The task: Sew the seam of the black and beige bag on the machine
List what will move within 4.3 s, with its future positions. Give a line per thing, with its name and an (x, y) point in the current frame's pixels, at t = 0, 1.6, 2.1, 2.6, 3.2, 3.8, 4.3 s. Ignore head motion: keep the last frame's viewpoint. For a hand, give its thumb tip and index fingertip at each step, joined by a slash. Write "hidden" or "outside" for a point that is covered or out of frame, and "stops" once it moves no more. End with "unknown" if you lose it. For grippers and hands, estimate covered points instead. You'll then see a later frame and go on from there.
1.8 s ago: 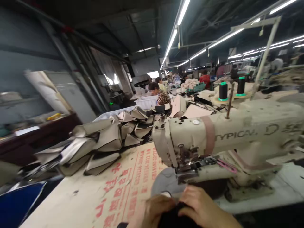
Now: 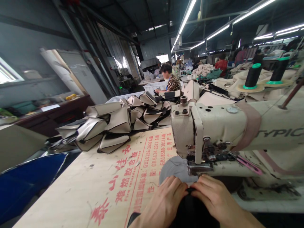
black and beige bag with buckle strap: (188, 212) (162, 192) (155, 187) (149, 183) (150, 188) (149, 184) (150, 184)
left hand: (186, 195)/(188, 195) (182, 164)/(178, 163) unknown
right hand: (194, 193)/(190, 192) (190, 172)/(184, 175) unknown

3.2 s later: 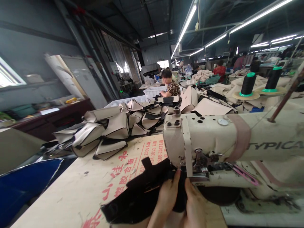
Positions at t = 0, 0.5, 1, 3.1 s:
left hand: (178, 172)/(183, 179) (179, 170)/(180, 168) (179, 169)/(181, 169) (178, 170)/(178, 165)
right hand: (187, 178)/(181, 180) (188, 177)/(182, 181) (189, 178)/(184, 182) (216, 199)/(213, 200)

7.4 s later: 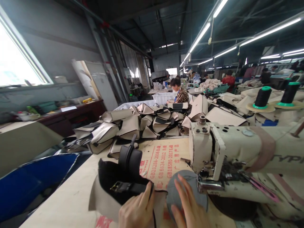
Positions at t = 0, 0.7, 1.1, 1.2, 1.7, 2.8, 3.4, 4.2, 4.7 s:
black and beige bag with buckle strap: (126, 190) (158, 203) outside outside outside outside (206, 222) (202, 220) (200, 219)
right hand: (180, 208)/(176, 191) (180, 212)/(179, 195) (146, 220)/(148, 214) (164, 222)/(160, 219) outside/(211, 224) outside/(219, 227) (217, 217)/(206, 204) (210, 218)/(199, 211) (204, 214)/(199, 214)

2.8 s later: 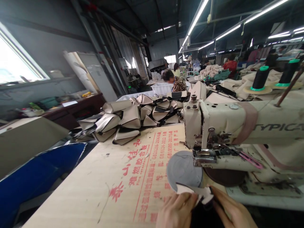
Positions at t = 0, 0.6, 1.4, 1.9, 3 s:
black and beige bag with buckle strap: (199, 210) (195, 185) (191, 184) (189, 183) (190, 192)
right hand: (216, 206)/(207, 190) (204, 181)/(195, 173) (198, 182)/(189, 178) (194, 180)/(190, 180) (192, 178)/(189, 173)

